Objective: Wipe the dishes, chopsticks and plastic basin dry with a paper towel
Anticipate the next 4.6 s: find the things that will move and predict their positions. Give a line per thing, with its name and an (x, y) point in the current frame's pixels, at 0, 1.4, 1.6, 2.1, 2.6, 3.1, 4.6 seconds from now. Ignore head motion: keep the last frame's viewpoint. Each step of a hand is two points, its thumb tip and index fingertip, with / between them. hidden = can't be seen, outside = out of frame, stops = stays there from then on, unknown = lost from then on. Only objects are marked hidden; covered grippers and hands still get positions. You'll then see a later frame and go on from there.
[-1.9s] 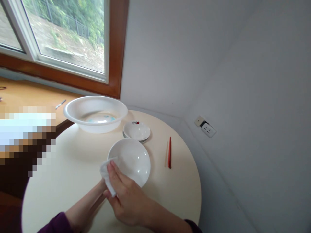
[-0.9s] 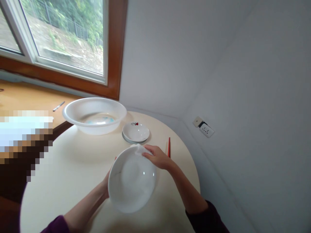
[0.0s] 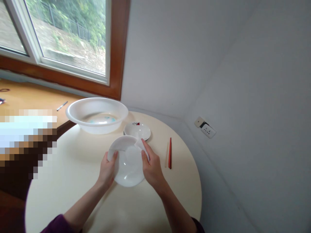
white bowl: (128, 162) (125, 170) (124, 169) (124, 164) (127, 167) (127, 167) (140, 127)
white paper towel: (144, 149) hidden hidden (143, 158) (139, 152) (149, 158) (153, 134)
right hand: (143, 150)/(141, 138) (132, 161)/(114, 160) (139, 166)/(120, 160) (142, 170)/(138, 162) (142, 153)/(127, 160) (150, 160)/(143, 165) (148, 129)/(147, 132)

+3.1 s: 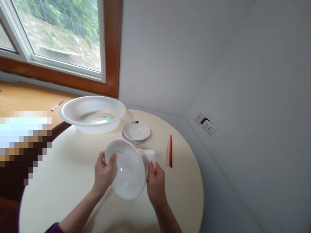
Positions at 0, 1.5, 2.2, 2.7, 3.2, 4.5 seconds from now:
white bowl: (125, 169) (139, 126) (137, 128) (135, 130) (135, 129) (137, 127)
white paper towel: (148, 159) (152, 133) (150, 134) (149, 136) (149, 135) (172, 155)
left hand: (116, 153)/(112, 156) (111, 152)/(114, 156) (113, 151)/(114, 157) (114, 152)/(114, 158) (114, 152)/(114, 158) (120, 154)/(118, 160)
right hand: (149, 160)/(143, 166) (147, 128)/(146, 131) unknown

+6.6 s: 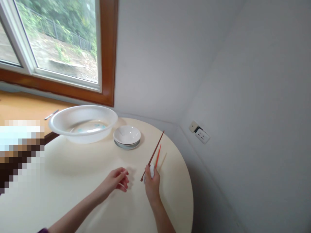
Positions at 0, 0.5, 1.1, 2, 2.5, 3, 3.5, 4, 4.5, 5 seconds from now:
white paper towel: (151, 172) (133, 180) (125, 191) (128, 176) (142, 166) (153, 163) (126, 182) (115, 198) (129, 179) (146, 169)
dark brown chopstick: (153, 155) (134, 157) (120, 157) (133, 161) (136, 172) (124, 165) (99, 164) (105, 161) (132, 162) (135, 176)
left hand: (129, 169)/(127, 174) (130, 186)/(125, 194) (120, 180)/(114, 189) (124, 191)/(119, 202) (119, 187)/(120, 192) (100, 162)/(100, 165) (102, 165)/(105, 163) (112, 173)/(110, 185) (118, 180)/(114, 191) (120, 186)/(114, 198)
right hand: (147, 164)/(147, 172) (129, 175)/(130, 180) (128, 186)/(128, 180) (126, 182)/(126, 176) (141, 170)/(141, 170) (151, 166)/(153, 164) (125, 184)/(125, 186) (113, 201)/(114, 208) (125, 180)/(127, 183) (143, 167)/(144, 172)

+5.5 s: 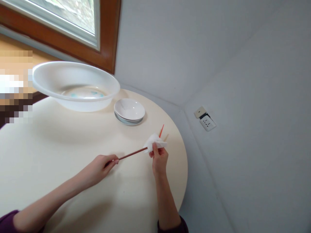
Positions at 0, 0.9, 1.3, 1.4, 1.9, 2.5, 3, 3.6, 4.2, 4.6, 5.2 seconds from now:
white paper towel: (155, 143) (163, 147) (158, 149) (158, 149) (158, 150) (170, 148) (121, 165) (131, 157) (139, 156) (170, 152) (147, 157)
dark brown chopstick: (137, 152) (122, 140) (121, 140) (122, 141) (125, 141) (121, 142) stops
orange-red chopstick: (161, 132) (161, 132) (159, 138) (159, 138) (158, 137) (168, 132) (101, 129) (134, 136) (146, 147) (140, 167) (110, 146)
left hand: (118, 161)/(115, 169) (103, 153)/(112, 144) (107, 153)/(114, 147) (107, 153)/(114, 148) (109, 155)/(116, 148) (115, 153)/(121, 149) (114, 150)/(120, 153) (120, 158)/(119, 167) (127, 172)/(122, 179) (126, 177)/(124, 185) (111, 147)/(115, 145)
right hand: (154, 143)/(152, 147) (160, 148)/(161, 148) (155, 150)/(155, 151) (155, 150)/(155, 151) (156, 151)/(155, 153) (164, 145)/(163, 152) (112, 163)/(111, 166) (142, 149)/(138, 138) (132, 149)/(129, 147) (165, 144)/(162, 146) (150, 145)/(149, 150)

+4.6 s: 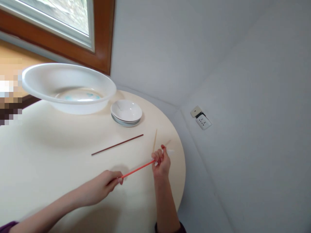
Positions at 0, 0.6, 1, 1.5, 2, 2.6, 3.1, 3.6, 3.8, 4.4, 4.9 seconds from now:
white paper towel: (168, 152) (146, 158) (140, 156) (139, 153) (131, 161) (134, 161) (132, 162) (131, 161) (139, 158) (163, 154) (163, 158)
orange-red chopstick: (138, 169) (108, 148) (94, 147) (115, 160) (122, 168) (124, 159) (126, 165) (130, 166) (133, 166) (132, 162) (123, 148)
left hand: (125, 179)/(123, 187) (108, 150)/(113, 147) (99, 141)/(100, 149) (119, 161)/(123, 162) (126, 172)/(118, 185) (124, 166)/(121, 176) (126, 171)/(122, 182) (129, 175)/(123, 185) (126, 174)/(122, 183) (119, 167)/(117, 174) (107, 160)/(117, 153)
right hand: (163, 144)/(160, 146) (148, 146)/(147, 151) (145, 148)/(140, 145) (149, 148)/(143, 138) (117, 162)/(114, 160) (141, 148)/(132, 145) (140, 151)/(132, 141) (123, 155)/(113, 161) (135, 149)/(125, 150) (155, 144)/(148, 147) (157, 147)/(154, 139)

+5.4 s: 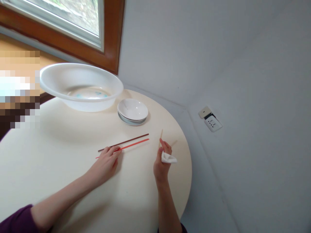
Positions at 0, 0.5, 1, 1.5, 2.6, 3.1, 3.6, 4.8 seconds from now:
white paper towel: (169, 159) (168, 158) (149, 157) (132, 157) (161, 137) (156, 137) (144, 144) (163, 135)
pale wooden chopstick: (161, 135) (161, 135) (161, 135) (161, 135) (161, 135) (156, 147) (122, 161) (101, 158)
left hand: (115, 158)/(124, 153) (119, 158)/(125, 152) (129, 160)/(133, 157) (127, 158)/(125, 163) (122, 150)/(120, 164) (122, 152)/(119, 166) (132, 164)/(135, 166) (121, 154)/(118, 167)
right hand: (162, 147)/(159, 138) (160, 147)/(158, 139) (145, 151)/(143, 139) (148, 149)/(140, 141) (165, 138)/(164, 137) (158, 142)/(158, 138) (143, 144)/(146, 144) (163, 136)/(164, 131)

